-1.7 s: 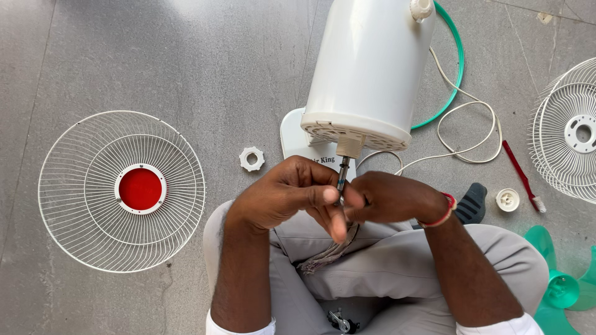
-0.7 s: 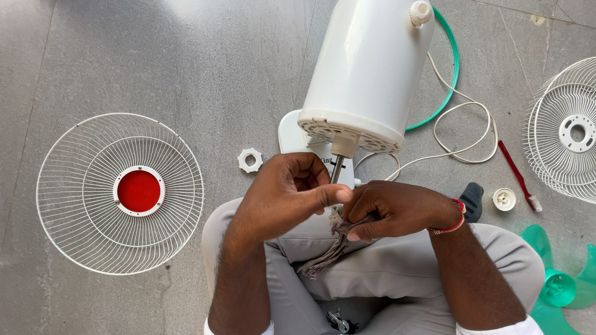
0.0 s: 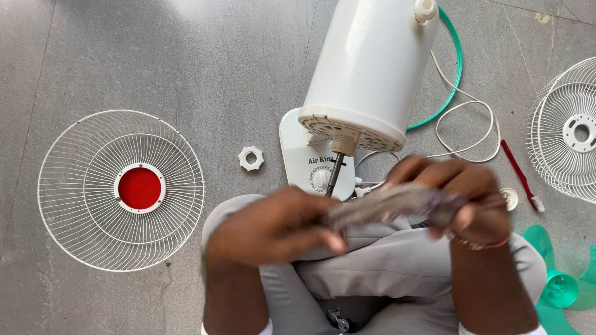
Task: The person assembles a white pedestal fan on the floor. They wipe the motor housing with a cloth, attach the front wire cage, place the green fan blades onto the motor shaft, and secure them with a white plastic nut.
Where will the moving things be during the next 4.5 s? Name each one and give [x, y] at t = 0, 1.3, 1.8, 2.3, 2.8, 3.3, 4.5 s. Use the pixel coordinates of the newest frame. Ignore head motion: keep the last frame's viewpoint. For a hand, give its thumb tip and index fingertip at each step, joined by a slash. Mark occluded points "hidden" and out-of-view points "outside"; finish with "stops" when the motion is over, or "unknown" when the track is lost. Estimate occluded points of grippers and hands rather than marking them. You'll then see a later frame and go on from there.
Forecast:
frayed grey cloth: [393, 205] [357, 167] [346, 201] [343, 173] [353, 184] [365, 175] [371, 196]
left hand: [345, 246]/[344, 237] [327, 161]/[319, 168] [330, 160]/[321, 164] [319, 180]/[313, 184] [333, 161]/[323, 165] [305, 173]/[307, 176] [314, 213]/[318, 206]
right hand: [470, 216]/[443, 212] [397, 163]/[404, 179] [357, 231]/[386, 228] [386, 158]/[396, 176] [364, 216]/[388, 214] [414, 149]/[420, 169] [423, 163]/[424, 180]

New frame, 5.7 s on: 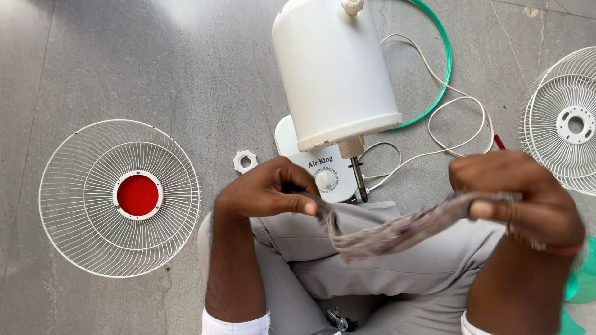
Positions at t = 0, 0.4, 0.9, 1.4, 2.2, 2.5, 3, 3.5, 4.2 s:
frayed grey cloth: [396, 234] [406, 147] [411, 153] [394, 172] [396, 147] [418, 209] [377, 167] [362, 163] [356, 179]
left hand: [316, 211]/[318, 209] [357, 193]/[361, 182] [386, 188]/[384, 174] [343, 212]/[359, 197] [356, 185]/[353, 177] [330, 278]/[346, 243] [312, 161]/[318, 159] [333, 163]/[325, 169] [346, 202]/[358, 203]
right hand: [481, 213]/[490, 220] [497, 147]/[467, 151] [478, 149]/[463, 168] [460, 153]/[456, 173] [465, 140]/[447, 144] [493, 158]/[472, 166] [432, 134]/[418, 144] [380, 151]/[380, 163] [378, 163]/[386, 172]

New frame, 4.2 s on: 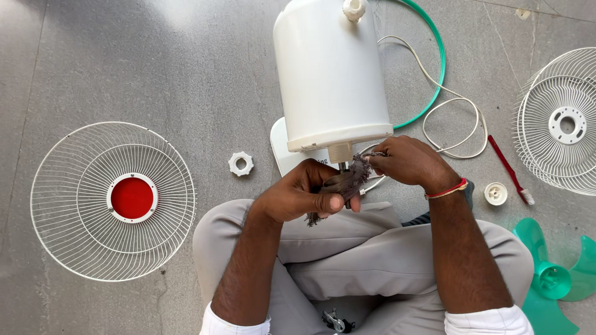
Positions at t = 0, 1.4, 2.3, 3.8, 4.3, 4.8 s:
white fan body with motor and base: [332, 91] [332, 91] [328, 92] [328, 73] [354, 95] [354, 93]
frayed grey cloth: [348, 180] [340, 179] [370, 150] [324, 168] hidden hidden
left hand: [338, 204]/[350, 204] [347, 198]/[323, 215] [300, 178]/[262, 82] [323, 116]/[317, 113] [324, 131]/[321, 121] [324, 131]/[320, 117]
right hand: [371, 162]/[379, 171] [348, 166]/[355, 162] [396, 156]/[392, 166] [337, 158]/[333, 148] [357, 123]/[360, 118] [340, 140]/[340, 136]

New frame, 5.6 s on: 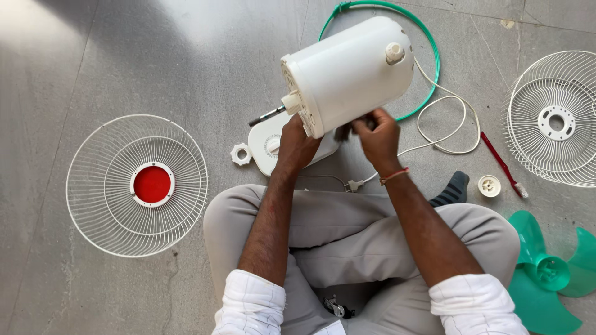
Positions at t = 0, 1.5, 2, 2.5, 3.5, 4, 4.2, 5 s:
frayed grey cloth: [346, 130] [397, 73] [405, 67] [376, 116] [358, 115] [420, 45] [410, 121] [398, 156]
left hand: [324, 124]/[318, 117] [338, 138]/[297, 90] [337, 134]/[301, 88] [337, 135]/[301, 86] [340, 140]/[302, 79] [338, 138]/[299, 84] [329, 139]/[309, 106] [329, 128]/[321, 121]
right hand: [351, 119]/[353, 116] [385, 101]/[390, 82] [370, 119]/[382, 94] [334, 153]/[341, 138] [343, 154]/[327, 149] [420, 89]/[417, 82] [419, 107]/[407, 106] [398, 137]/[405, 120]

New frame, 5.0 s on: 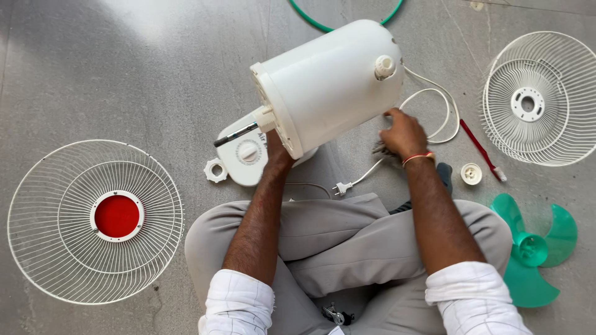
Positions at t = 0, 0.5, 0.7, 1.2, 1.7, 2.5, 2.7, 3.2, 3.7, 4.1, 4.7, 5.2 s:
white fan body with motor and base: [324, 95] [352, 136] [353, 147] [349, 117] [343, 122] [342, 117] [341, 113] [340, 116] stops
frayed grey cloth: [384, 152] [442, 160] [425, 152] [411, 149] [401, 150] [396, 174] [395, 169] [473, 138] [481, 149] [506, 119] [488, 118] [469, 123]
white wire cage with open hub: [531, 102] [531, 102] [531, 102] [531, 102] [531, 102] [531, 102] [531, 102] [531, 102] [517, 95] [506, 21] [377, 111] [369, 97]
left hand: [311, 130]/[303, 123] [299, 115]/[301, 110] [305, 120]/[313, 114] [289, 127]/[291, 125] [286, 130]/[289, 127] [286, 130]/[290, 126] [287, 135]/[293, 119] [296, 142]/[299, 108] [294, 145]/[306, 107] [323, 108]/[300, 76] [281, 131]/[302, 79] [285, 131]/[273, 74]
right hand: [382, 133]/[388, 114] [424, 111]/[415, 120] [401, 116]/[393, 132] [400, 107]/[393, 113] [392, 107]/[383, 116] [384, 161]/[392, 165] [379, 158]/[384, 153] [462, 110]/[468, 114] [498, 137]/[489, 133] [531, 94]/[517, 83] [558, 82]/[474, 76] [502, 82]/[459, 77]

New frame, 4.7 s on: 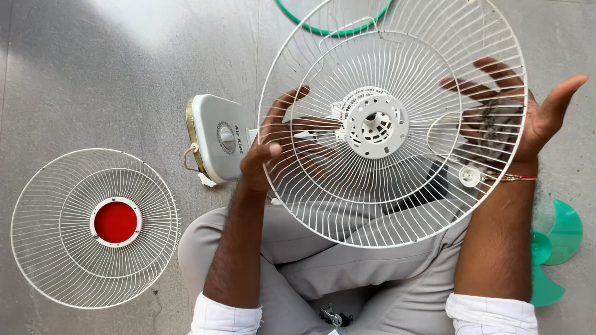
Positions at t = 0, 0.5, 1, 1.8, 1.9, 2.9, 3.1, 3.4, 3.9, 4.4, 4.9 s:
frayed grey cloth: [498, 126] [478, 131] [478, 141] [460, 146] [459, 148] stops
white wire cage with open hub: [380, 124] [372, 109] [370, 124] [370, 121] [370, 122] [370, 116] stops
left hand: [276, 146]/[298, 84] [280, 143]/[267, 77] [264, 122]/[272, 81] [277, 124]/[279, 79] [278, 123]/[280, 77] [276, 105]/[280, 83] [277, 106]/[281, 84] [275, 103]/[281, 83] [277, 106]/[281, 91] stops
right hand: [579, 90]/[485, 79] [518, 90]/[469, 80] [506, 90]/[462, 75] [491, 75]/[456, 89] [482, 80]/[452, 91] [470, 99]/[454, 95] [470, 100]/[456, 96] [464, 108]/[455, 103] [460, 109]/[458, 113] [464, 103]/[459, 113] [463, 95]/[459, 110]

